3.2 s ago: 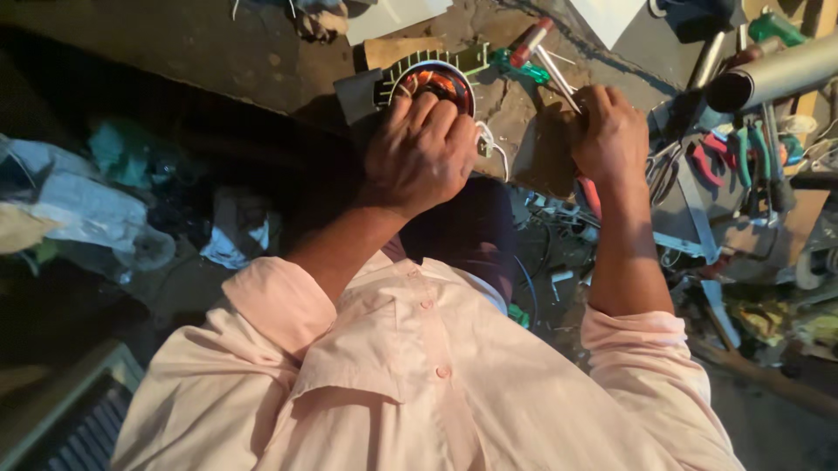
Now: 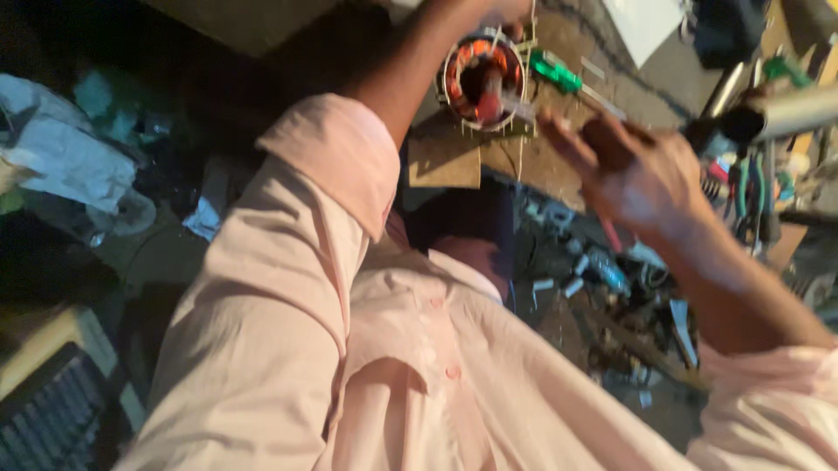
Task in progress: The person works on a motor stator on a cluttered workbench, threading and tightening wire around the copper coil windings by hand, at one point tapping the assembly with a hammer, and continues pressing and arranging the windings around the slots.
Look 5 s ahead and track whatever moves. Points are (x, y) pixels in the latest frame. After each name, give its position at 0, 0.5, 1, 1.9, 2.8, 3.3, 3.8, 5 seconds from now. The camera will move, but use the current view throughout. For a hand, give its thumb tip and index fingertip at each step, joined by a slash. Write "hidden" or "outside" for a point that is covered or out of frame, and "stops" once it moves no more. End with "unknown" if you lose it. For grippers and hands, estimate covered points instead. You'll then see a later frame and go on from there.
motor stator with copper windings: (482, 81) (480, 88) (478, 96) (470, 88) hidden hidden (493, 126) (464, 49)
red-headed hammer with black grip: (550, 126) (601, 107) (591, 140) stops
green-handled screwdriver: (576, 86) (576, 86) (576, 86) (576, 86) (576, 86) (576, 86) (576, 86) (596, 20)
white binding string: (520, 150) (522, 117) (526, 74) (502, 44) (503, 139) stops
right hand: (587, 165)/(541, 115) (609, 143)/(611, 105) (510, 114)/(510, 76) (502, 91)/(496, 64) (496, 193)/(506, 195) (514, 228)/(520, 213) (563, 198)/(576, 192) (597, 37)/(599, 16)

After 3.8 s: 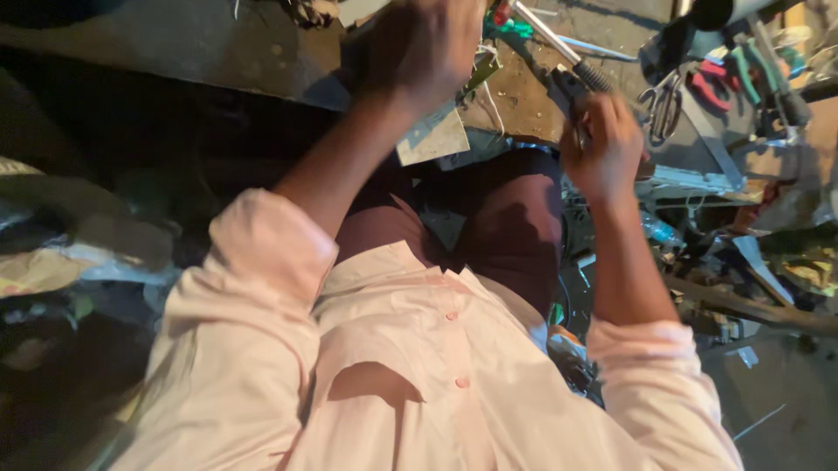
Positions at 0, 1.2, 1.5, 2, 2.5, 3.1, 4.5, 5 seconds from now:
motor stator with copper windings: (474, 59) outside outside outside outside outside outside outside
green-handled screwdriver: (526, 33) outside outside outside outside outside outside outside
right hand: (571, 120)/(581, 107) outside outside outside outside outside outside outside

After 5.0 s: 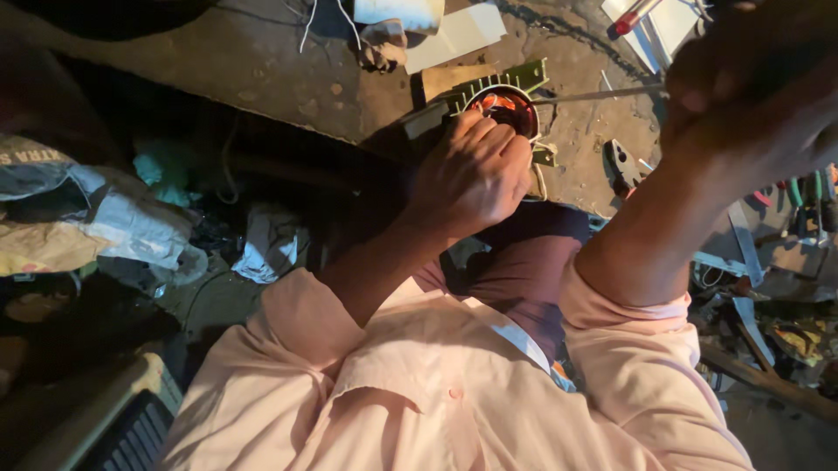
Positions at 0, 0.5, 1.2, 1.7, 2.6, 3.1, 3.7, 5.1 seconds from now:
motor stator with copper windings: (498, 111) (496, 109) (497, 110) (499, 119) (496, 151) (494, 142) (500, 131) (498, 122)
green-handled screwdriver: (655, 89) (651, 160) (813, 246) (685, 94) (644, 130) stops
white binding string: (540, 177) (540, 177) (540, 177) (540, 177) (540, 177) (649, 195) (562, 222) (524, 202)
left hand: (524, 164)/(510, 165) (523, 168)/(507, 164) (529, 162)/(514, 163) (531, 165)/(518, 168) (525, 188)/(507, 191) (528, 183)/(510, 185) (529, 178)/(505, 183) (526, 171)/(508, 175)
right hand: outside/(767, 53) (804, 222)/(748, 168) outside (747, 138)/(700, 120) (676, 187)/(646, 133) outside (722, 252)/(745, 239) (550, 183)/(546, 180)

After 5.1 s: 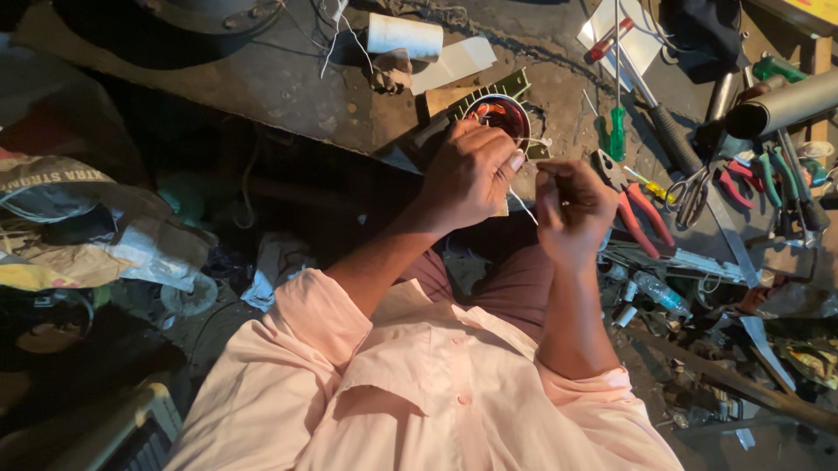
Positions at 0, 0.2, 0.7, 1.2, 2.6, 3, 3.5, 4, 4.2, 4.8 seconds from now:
left hand: (522, 157)/(506, 163) (525, 155)/(508, 159) (527, 155)/(509, 162) (527, 157)/(509, 163) (509, 183)/(512, 175) (510, 185)/(515, 179) (508, 182)/(509, 174) (515, 172)/(506, 165) stops
right hand: (544, 173)/(540, 169) (544, 172)/(545, 169) (546, 172)/(552, 172) (543, 170)/(549, 172) (562, 184)/(566, 178) (561, 175)/(564, 170) (540, 193)/(541, 186) (561, 123)/(563, 121) (550, 128)/(550, 118) (527, 132)/(528, 116)

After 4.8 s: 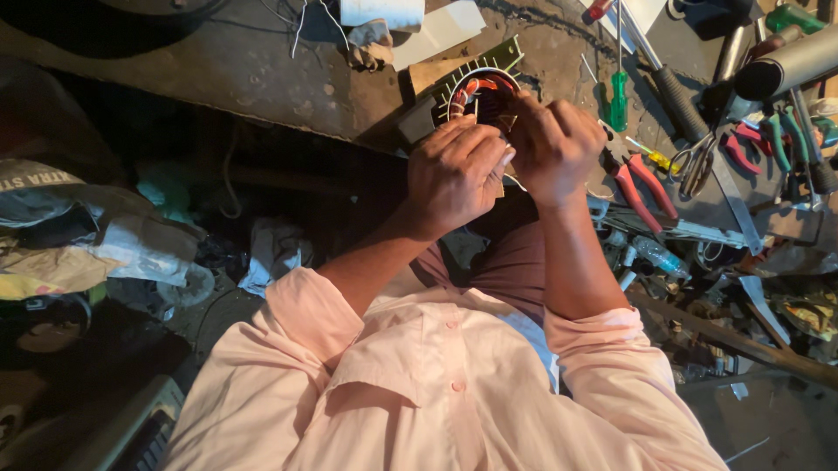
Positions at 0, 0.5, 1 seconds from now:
motor stator with copper windings: (483, 101) (484, 100) (486, 82)
white binding string: (516, 181) (528, 187) (537, 169)
right hand: (522, 110)/(523, 92) (533, 82)/(530, 81) (523, 67)/(527, 60)

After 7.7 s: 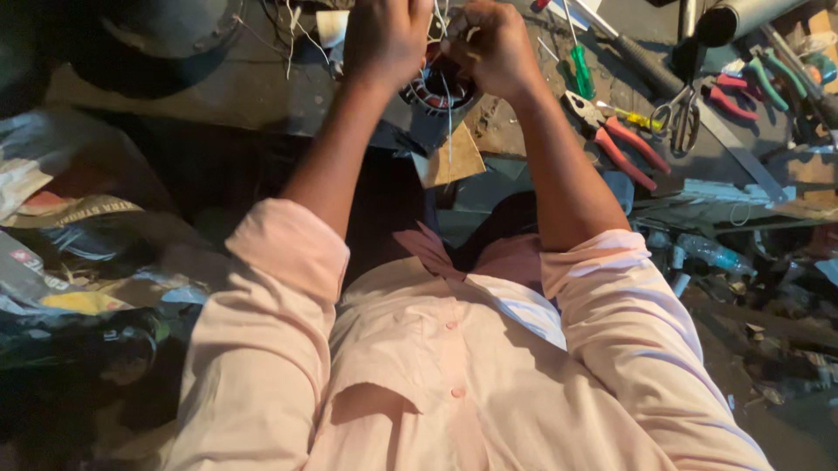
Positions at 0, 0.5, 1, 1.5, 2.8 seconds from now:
white binding string: (443, 33) (446, 91) (447, 104) (451, 115) (451, 131)
right hand: (441, 42)/(451, 40) (435, 27)/(445, 24) (437, 25)/(444, 19) (444, 38)/(453, 23) (458, 48)/(459, 35)

